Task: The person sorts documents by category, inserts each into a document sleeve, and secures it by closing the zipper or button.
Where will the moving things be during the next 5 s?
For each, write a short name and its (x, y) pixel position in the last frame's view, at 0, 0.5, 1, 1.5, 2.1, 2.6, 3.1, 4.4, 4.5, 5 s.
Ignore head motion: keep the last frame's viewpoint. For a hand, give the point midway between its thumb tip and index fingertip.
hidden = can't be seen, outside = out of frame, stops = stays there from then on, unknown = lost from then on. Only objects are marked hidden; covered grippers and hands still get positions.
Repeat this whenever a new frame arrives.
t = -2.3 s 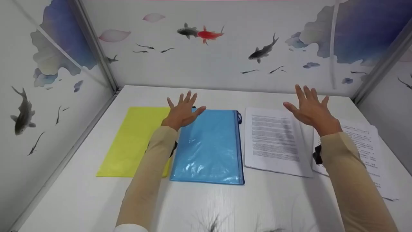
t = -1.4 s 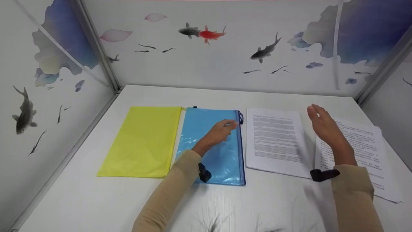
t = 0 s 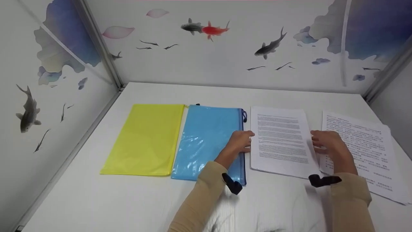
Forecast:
stack of printed white papers: (282, 140) (283, 140) (282, 137) (281, 131) (277, 129) (271, 124) (265, 120) (292, 113) stops
left hand: (256, 134) (256, 135) (255, 137) (254, 133) (248, 130) (239, 133) (228, 134) (242, 142) (244, 143) (243, 146)
right hand: (315, 134) (312, 138) (311, 132) (312, 124) (307, 124) (301, 121) (295, 119) (321, 118) stops

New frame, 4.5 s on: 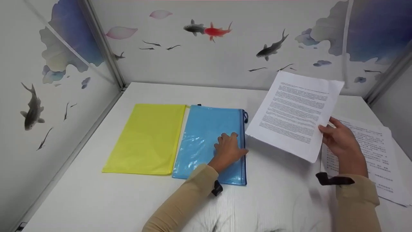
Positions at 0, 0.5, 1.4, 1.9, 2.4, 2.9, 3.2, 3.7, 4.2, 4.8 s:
stack of printed white papers: (294, 115) (295, 115) (295, 115) (294, 114) (293, 113) (287, 113) (281, 114) (274, 120) (270, 125) (265, 127)
blue zipper document sleeve: (212, 143) (212, 143) (212, 143) (211, 143) (211, 140) (208, 135) (206, 133) stops
left hand: (245, 144) (244, 147) (243, 144) (245, 145) (242, 138) (234, 127) (231, 124) (229, 122) (229, 121) (231, 125)
right hand: (323, 120) (324, 121) (324, 120) (324, 120) (323, 117) (318, 115) (312, 116) (306, 118) (301, 120) (294, 121)

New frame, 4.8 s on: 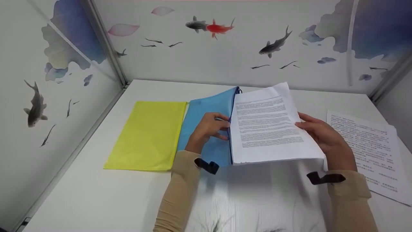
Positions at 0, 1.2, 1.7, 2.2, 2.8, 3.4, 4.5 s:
stack of printed white papers: (267, 125) (265, 122) (259, 122) (254, 123) (254, 124) (249, 125) (243, 123)
right hand: (297, 119) (294, 116) (288, 115) (281, 116) (281, 114) (271, 115) (252, 114)

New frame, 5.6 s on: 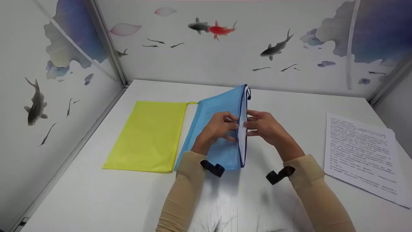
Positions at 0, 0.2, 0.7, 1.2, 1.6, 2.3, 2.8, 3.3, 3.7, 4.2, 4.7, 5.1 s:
right hand: (247, 116) (245, 118) (242, 119) (242, 118) (243, 119) (242, 120) (243, 120) (245, 119) (247, 119) (250, 110) (252, 91) (249, 85)

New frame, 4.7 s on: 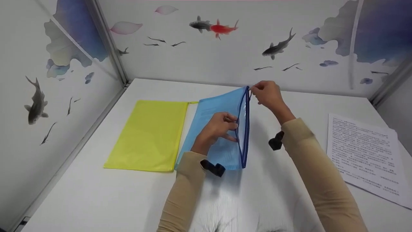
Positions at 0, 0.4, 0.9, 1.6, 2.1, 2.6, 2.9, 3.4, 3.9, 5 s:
left hand: (240, 124) (240, 123) (240, 124) (244, 132) (245, 138) (249, 128) (250, 109) (252, 101) (252, 102) (252, 117)
right hand: (253, 90) (251, 84) (249, 85) (247, 87) (247, 89) (250, 88) (252, 87) (250, 87) (251, 87) (251, 82)

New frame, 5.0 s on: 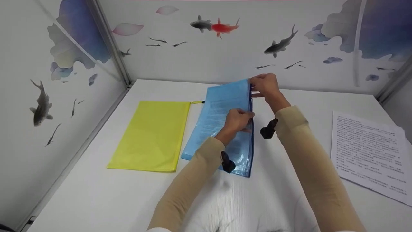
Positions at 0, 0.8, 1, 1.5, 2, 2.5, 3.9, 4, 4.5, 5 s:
blue zipper document sleeve: (222, 126) (224, 126) (224, 126) (228, 125) (231, 124) (232, 124) (237, 130) (235, 133) stops
left hand: (254, 116) (257, 132) (258, 138) (262, 154) (258, 173) (256, 182) (247, 181) (244, 174) (219, 141) (196, 126)
right hand: (252, 81) (257, 80) (258, 80) (261, 79) (264, 79) (266, 79) (279, 88) (280, 87) (304, 92) (345, 106)

